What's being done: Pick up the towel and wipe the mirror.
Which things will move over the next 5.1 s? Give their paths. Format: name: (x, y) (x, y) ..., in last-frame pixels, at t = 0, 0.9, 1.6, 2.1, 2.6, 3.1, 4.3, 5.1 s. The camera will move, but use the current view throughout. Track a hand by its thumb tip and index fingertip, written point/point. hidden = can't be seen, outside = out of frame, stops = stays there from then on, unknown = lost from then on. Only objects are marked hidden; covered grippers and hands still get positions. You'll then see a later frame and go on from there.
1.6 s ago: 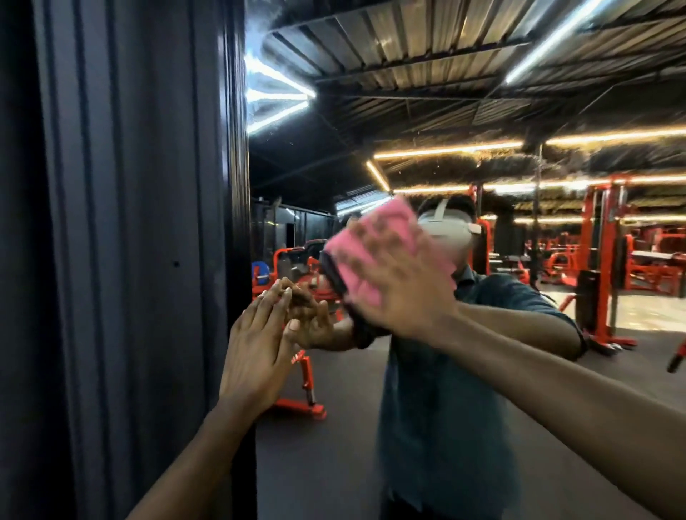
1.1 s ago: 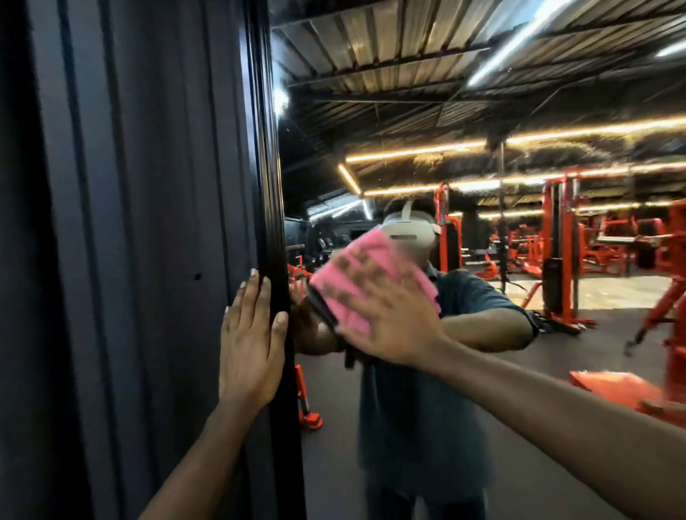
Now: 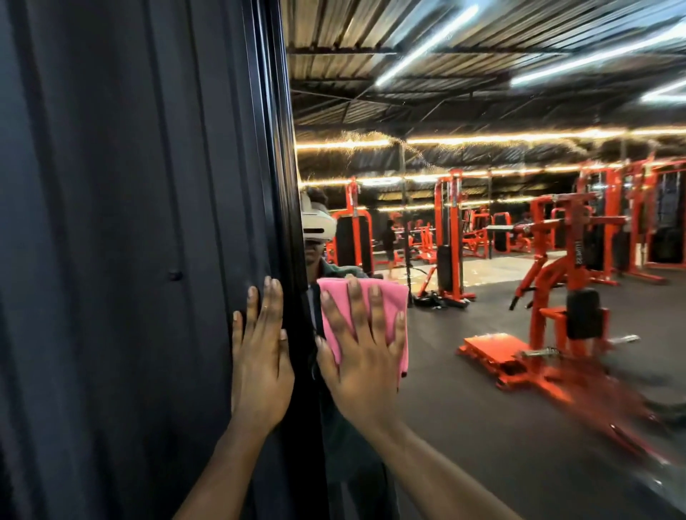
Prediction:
pink and black folded towel: (363, 324) (360, 213) (497, 154) (477, 259) (376, 338) (372, 342) (333, 381) (392, 410)
left hand: (281, 326)/(272, 283) (278, 331)/(273, 284) (301, 249)/(279, 207) (302, 260)/(276, 219) (361, 381)/(361, 340) (407, 346)/(379, 315) (360, 372)/(315, 379) (418, 398)/(374, 390)
right hand: (321, 337)/(333, 291) (321, 237)/(326, 182) (455, 149)/(484, 105) (439, 251)/(471, 216) (386, 333)/(371, 296) (526, 364)/(559, 337) (535, 365)/(565, 338) (537, 365)/(558, 337)

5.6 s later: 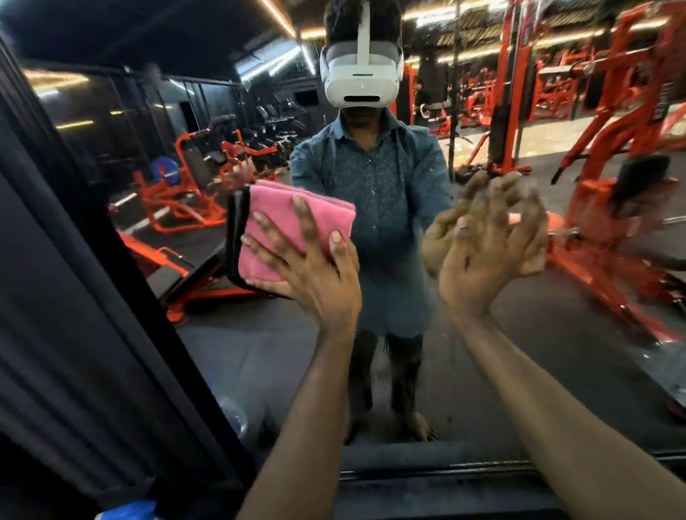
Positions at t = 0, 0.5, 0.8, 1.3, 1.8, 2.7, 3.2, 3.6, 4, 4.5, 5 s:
pink and black folded towel: (294, 238) (300, 226) (394, 277) (399, 250) (434, 259) (463, 283) (528, 264) (538, 226) (536, 203) (597, 210) outside
left hand: (335, 231)/(294, 203) (338, 210)/(290, 195) (430, 299)/(423, 260) (429, 269)/(416, 220) (466, 280)/(461, 235) (500, 293)/(474, 257) (565, 270)/(529, 236) (581, 230)/(547, 192) (583, 187)/(522, 164) (638, 212)/(592, 172) outside
right hand: (470, 218)/(501, 186) (531, 209)/(567, 168) (534, 209)/(570, 166) (539, 210)/(558, 173) (526, 215)/(561, 173) (549, 213)/(564, 173) outside outside outside outside outside

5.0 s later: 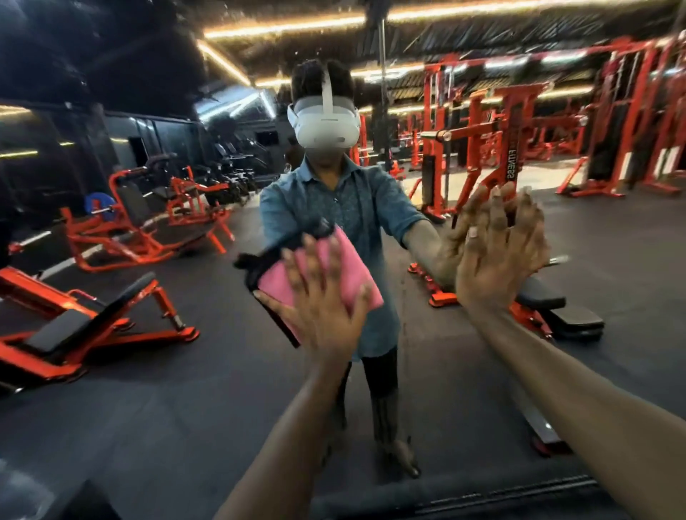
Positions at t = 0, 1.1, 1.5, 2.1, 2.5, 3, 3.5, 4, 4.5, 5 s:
pink and black folded towel: (317, 281) (383, 261) (322, 248) (423, 233) (470, 255) (526, 255) (565, 250) (609, 264) (647, 261) (678, 257)
left hand: (363, 279)/(328, 237) (424, 271)/(410, 224) (354, 218)/(296, 206) (461, 225)/(432, 187) (505, 258)/(504, 211) (560, 255)/(550, 213) (600, 256)/(597, 213) (645, 267)/(641, 225) (685, 271)/outside outside
right hand: (482, 227)/(505, 192) (487, 237)/(502, 203) (486, 237)/(500, 202) (612, 209)/(670, 179) (608, 214)/(650, 176) (673, 196)/outside (670, 199)/outside outside outside outside

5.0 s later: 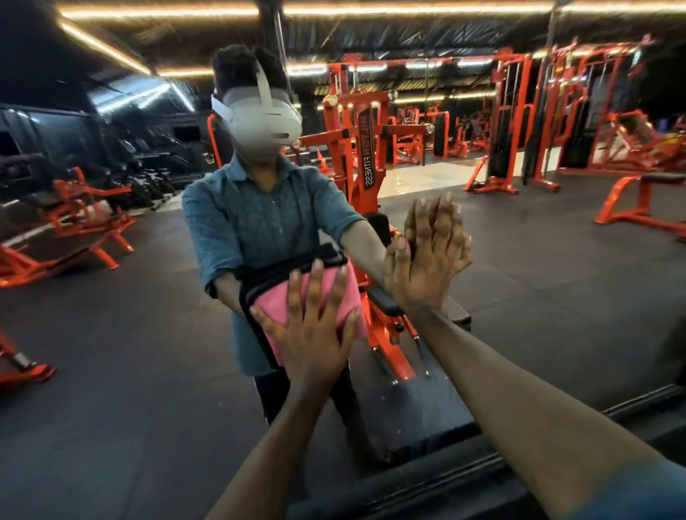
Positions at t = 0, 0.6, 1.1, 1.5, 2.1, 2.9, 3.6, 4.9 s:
pink and black folded towel: (305, 307) (376, 277) (391, 292) (404, 203) (492, 203) (538, 247) (587, 200) outside
left hand: (352, 309)/(337, 267) (414, 277)/(397, 236) (425, 290)/(408, 249) (450, 194)/(416, 153) (524, 195)/(502, 159) (554, 245)/(539, 207) (614, 200)/(613, 156) outside
right hand: (408, 234)/(431, 198) (484, 204)/(499, 167) (481, 206)/(497, 169) (531, 197)/(535, 162) (623, 168)/(636, 134) (630, 173)/(648, 137) outside outside

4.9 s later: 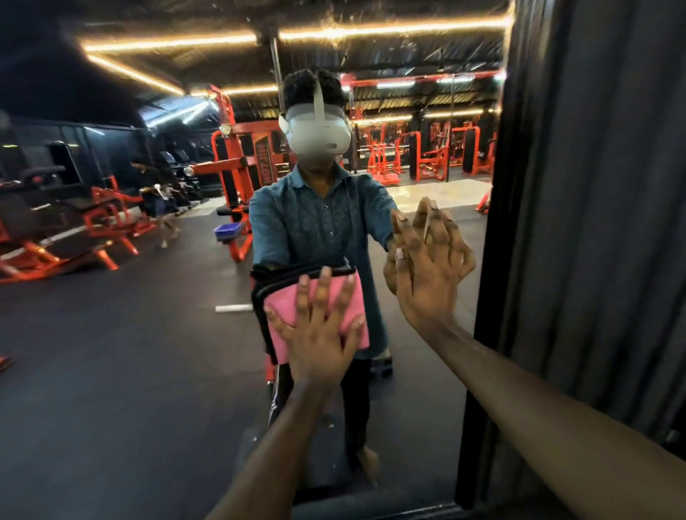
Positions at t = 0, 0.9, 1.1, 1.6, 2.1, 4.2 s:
pink and black folded towel: (314, 314) (412, 299) (415, 257) (438, 252) (423, 273) (430, 351)
left hand: (357, 319)/(347, 276) (454, 311)/(451, 268) (460, 258)/(449, 214) (480, 258)/(476, 214) (462, 278)/(467, 237) (293, 337)/(282, 300)
right hand: (404, 247)/(407, 209) (482, 246)/(483, 211) (485, 246)/(485, 211) (508, 246)/(516, 209) (507, 245)/(517, 209) (407, 326)/(421, 324)

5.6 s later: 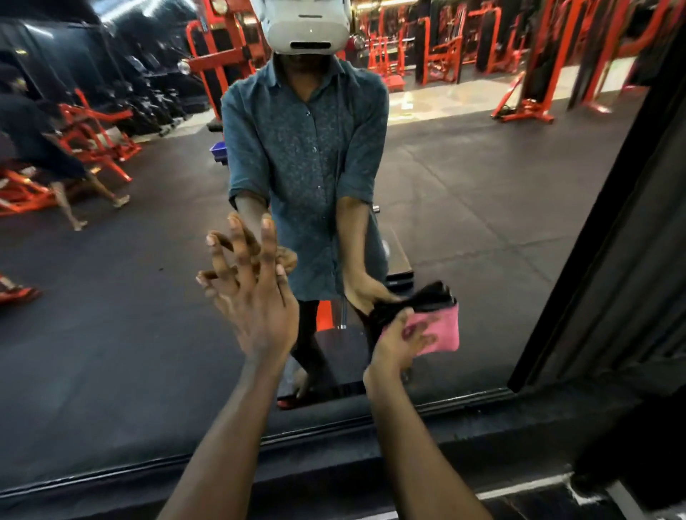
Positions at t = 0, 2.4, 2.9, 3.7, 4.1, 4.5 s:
pink and black folded towel: (423, 324) (256, 263) (301, 363) (255, 263) (188, 325) (46, 279)
left hand: (273, 267)/(257, 224) (134, 321)/(116, 284) (95, 332)/(59, 297) (61, 318)/(19, 289) (49, 327)/(19, 290) outside
right hand: (406, 304)/(432, 317) (220, 265)/(284, 252) (292, 347)/(321, 359) (228, 240)/(282, 244) (151, 333)/(193, 311) (15, 287)/(39, 254)

